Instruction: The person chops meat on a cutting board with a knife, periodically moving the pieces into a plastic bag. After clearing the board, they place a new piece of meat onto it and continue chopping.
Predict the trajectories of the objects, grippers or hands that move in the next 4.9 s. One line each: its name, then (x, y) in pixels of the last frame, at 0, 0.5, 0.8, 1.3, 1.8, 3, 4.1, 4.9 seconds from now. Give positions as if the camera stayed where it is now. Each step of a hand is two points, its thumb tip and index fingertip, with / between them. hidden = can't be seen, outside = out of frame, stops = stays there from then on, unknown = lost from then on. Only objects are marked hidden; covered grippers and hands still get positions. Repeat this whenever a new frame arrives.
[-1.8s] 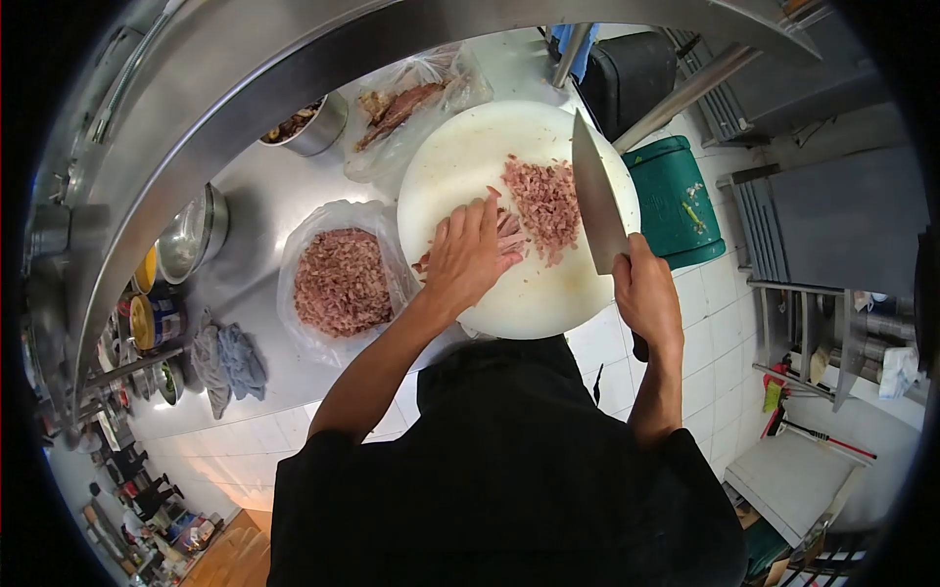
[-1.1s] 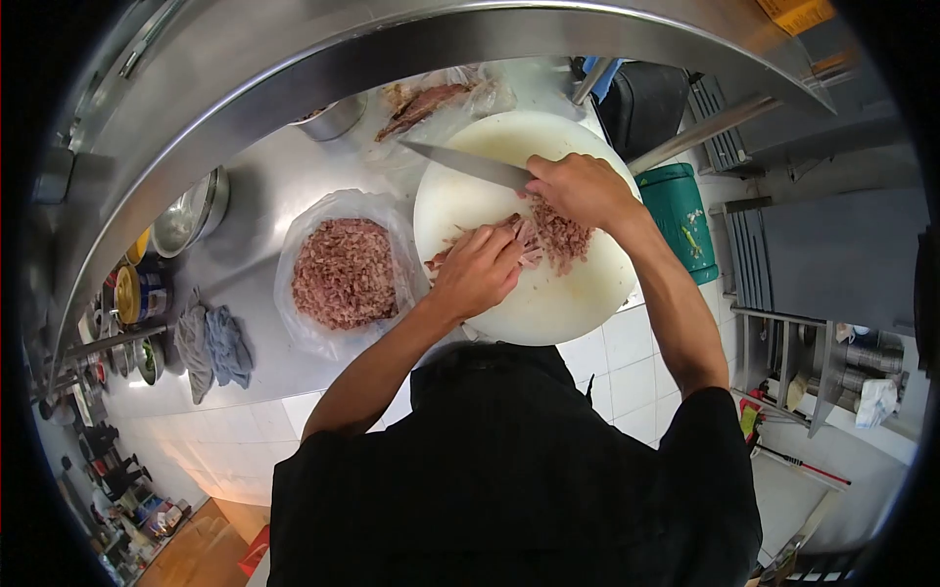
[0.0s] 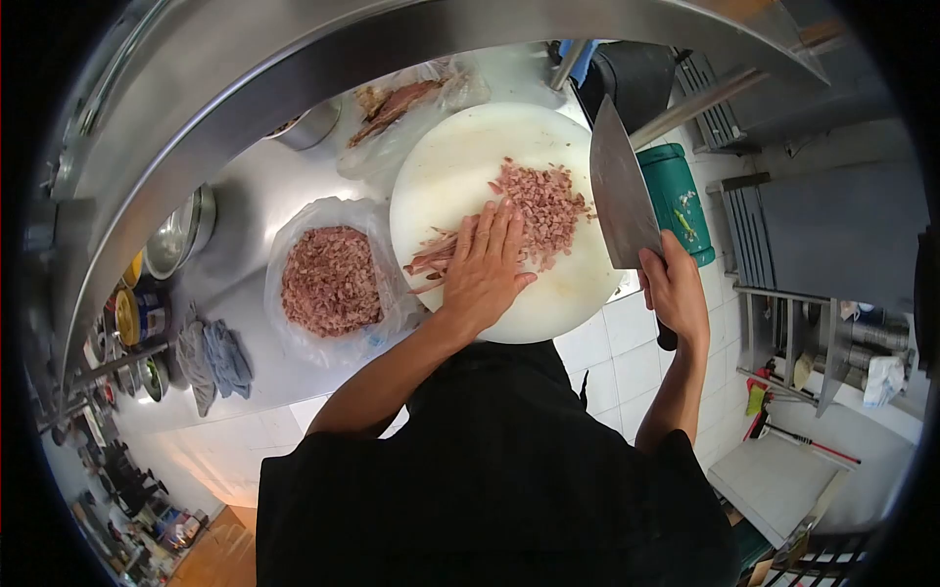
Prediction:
large chef's knife: (626, 198) (573, 210) (508, 190) (502, 180) (462, 182) (519, 175) (457, 186) (453, 155)
bundle of meat strips: (452, 255) (476, 246) (475, 247) (474, 246) (464, 249) stops
left hand: (533, 274)/(516, 211) (498, 275)/(508, 236) (495, 268)/(502, 239) (494, 267)/(496, 247) (494, 269)/(495, 252) (483, 260)/(484, 256) (474, 270)/(476, 259) (474, 269)/(476, 258)
right hand: (646, 250)/(653, 259) (596, 272)/(604, 268) (549, 255)/(557, 250) (544, 226)/(556, 220) (514, 219)/(522, 209) (547, 225)/(558, 215) (508, 228)/(520, 219) (510, 167)/(519, 152)

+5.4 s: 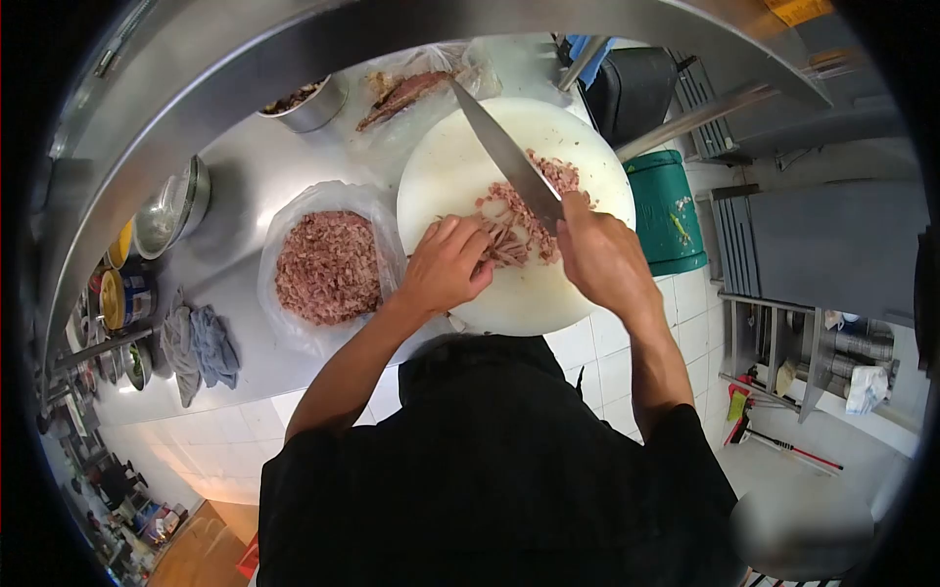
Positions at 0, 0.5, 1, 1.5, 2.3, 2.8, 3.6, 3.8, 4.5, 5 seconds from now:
large chef's knife: (514, 164) (507, 180) (564, 193) (527, 182) (503, 177) (597, 167) (508, 204) (516, 198) (537, 154) (630, 173)
left hand: (487, 264)/(487, 241) (496, 272)/(492, 221) (513, 252)/(501, 204) (485, 257)/(488, 246) (479, 258)/(483, 252) (491, 236)/(463, 187) (483, 261)/(487, 246) (481, 263)/(484, 249) (474, 256)/(477, 252) (505, 171)/(497, 164)
right hand: (561, 226)/(571, 215) (552, 219)/(554, 206) (591, 258)/(599, 248) (561, 240)/(570, 230) (541, 236)/(548, 223) (627, 218)/(633, 226) (546, 270)/(552, 257) (547, 270)/(557, 258) (576, 202)/(579, 187) (641, 229)/(642, 236)

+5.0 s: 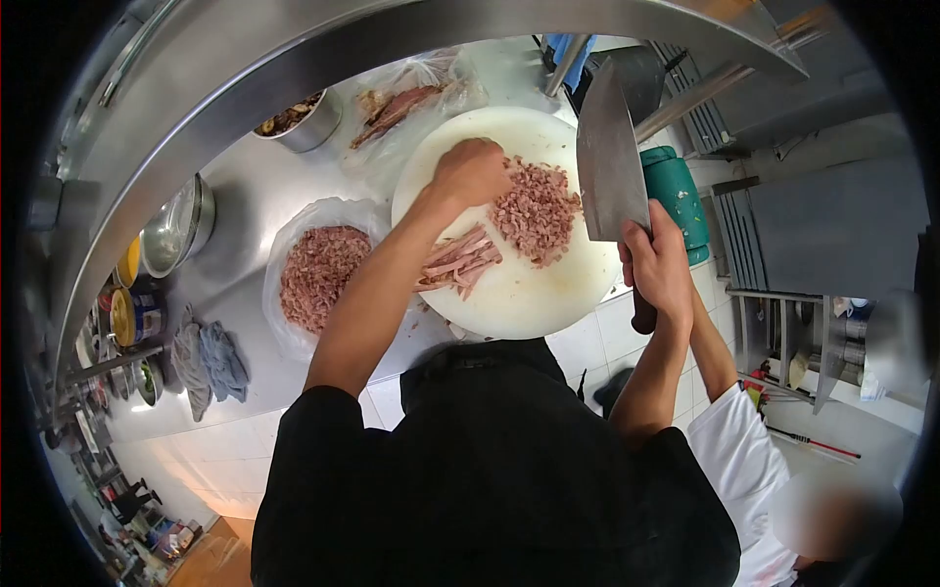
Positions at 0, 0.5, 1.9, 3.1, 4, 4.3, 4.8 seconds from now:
large chef's knife: (613, 169) (506, 202) (462, 201) (441, 191) (469, 209) (465, 196) (539, 189)
left hand: (494, 178)/(487, 172) (463, 266)/(464, 246) (461, 270)/(466, 254) (461, 277)/(457, 265) (456, 281)/(455, 271) (453, 281)/(453, 271) (463, 257)/(463, 239)
right hand: (628, 224)/(630, 230) (548, 257)/(558, 250) (508, 261)/(514, 247) (487, 217)/(490, 207) (512, 279)/(520, 263) (506, 261)/(518, 249) (574, 237)/(582, 240)

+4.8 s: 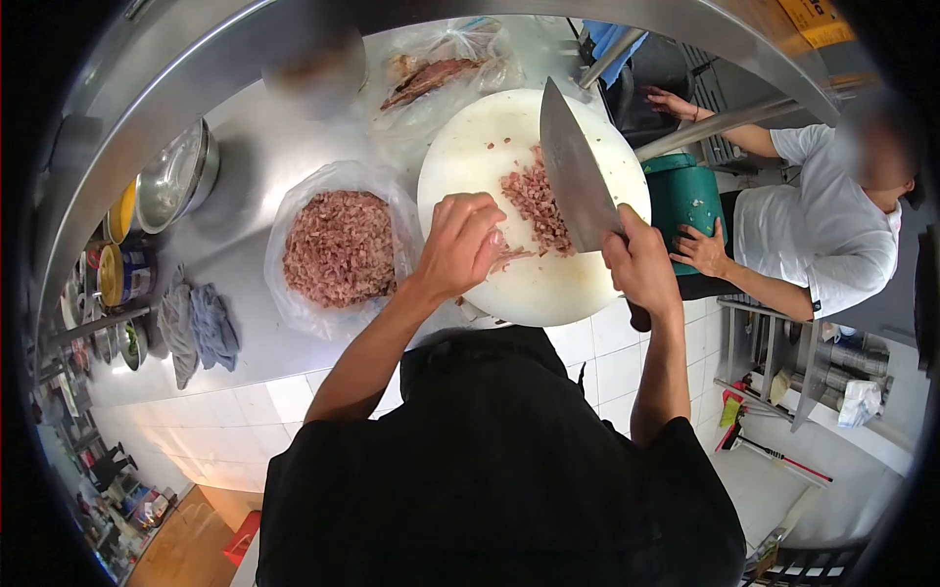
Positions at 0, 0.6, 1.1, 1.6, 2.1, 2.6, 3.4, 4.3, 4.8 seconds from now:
large chef's knife: (580, 179) (604, 200) (546, 193) (511, 177) (479, 187) (545, 191) (507, 195) (485, 172) (586, 167)
left hand: (495, 237)/(499, 219) (522, 258)/(503, 209) (496, 257)/(498, 229) (489, 255)/(495, 236) (488, 256)/(492, 238) (485, 260)/(493, 238) (484, 250)/(489, 242) (480, 252)/(483, 244) (480, 267)/(465, 227)
right hand: (609, 232)/(616, 236) (626, 259)/(630, 259) (574, 270)/(584, 260) (550, 236)/(559, 225) (534, 233)/(541, 221) (573, 255)/(584, 243) (541, 258)/(551, 244) (533, 244)/(546, 231) (619, 222)/(625, 214)

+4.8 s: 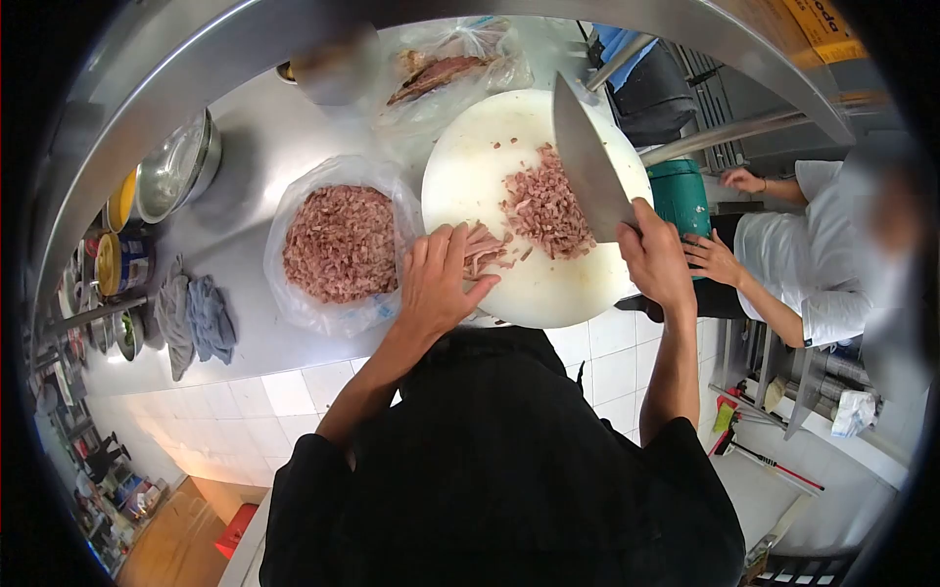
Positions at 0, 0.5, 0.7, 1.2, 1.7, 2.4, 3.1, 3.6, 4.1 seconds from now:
large chef's knife: (593, 170) (556, 197) (523, 192) (522, 182) (585, 179) (525, 186) (504, 174) (569, 177) (527, 183)
left hand: (483, 267)/(469, 227) (491, 261)/(500, 233) (486, 252)/(506, 232) (484, 250)/(497, 234) (498, 258)/(492, 226) (486, 249)/(495, 233) (475, 259)/(483, 251) (490, 254)/(491, 221) (474, 253)/(484, 242)
right hand: (624, 227)/(630, 219) (582, 279)/(592, 271) (562, 258)/(567, 249) (552, 254)/(564, 238) (619, 233)/(622, 223) (562, 263)/(570, 245) (547, 249)/(557, 232) (601, 234)/(601, 216) (564, 259)/(572, 246)

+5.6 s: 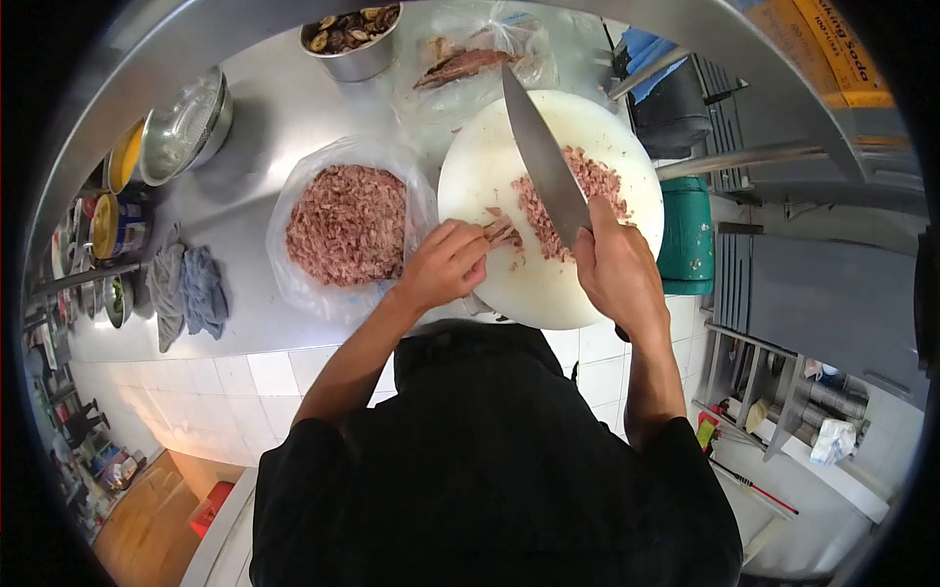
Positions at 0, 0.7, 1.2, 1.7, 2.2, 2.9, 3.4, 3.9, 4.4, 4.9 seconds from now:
large chef's knife: (548, 166) (523, 179) (538, 163) (494, 185) (497, 184) (511, 176) (569, 180) (491, 177) (492, 171) (590, 166)
small pile of diced meat: (582, 191) (582, 191) (582, 191) (582, 191) (582, 191) (582, 191) (582, 191) (582, 191) (582, 191) (558, 210)
left hand: (478, 253)/(485, 246) (480, 254)/(490, 243) (481, 252)/(488, 245) (478, 249)/(484, 246) (477, 248)/(484, 246) (425, 255)/(426, 244) (497, 250)/(487, 218) (402, 259)/(400, 248) (405, 260)/(406, 249) (520, 295)/(473, 203)
right hand: (584, 234)/(593, 222) (556, 230)/(564, 216) (572, 229)/(580, 213) (535, 252)/(544, 239) (531, 235)/(541, 225) (545, 227)/(553, 215) (591, 242)/(599, 230) (525, 227)/(531, 214) (537, 219)/(542, 203) (622, 223)/(621, 208)

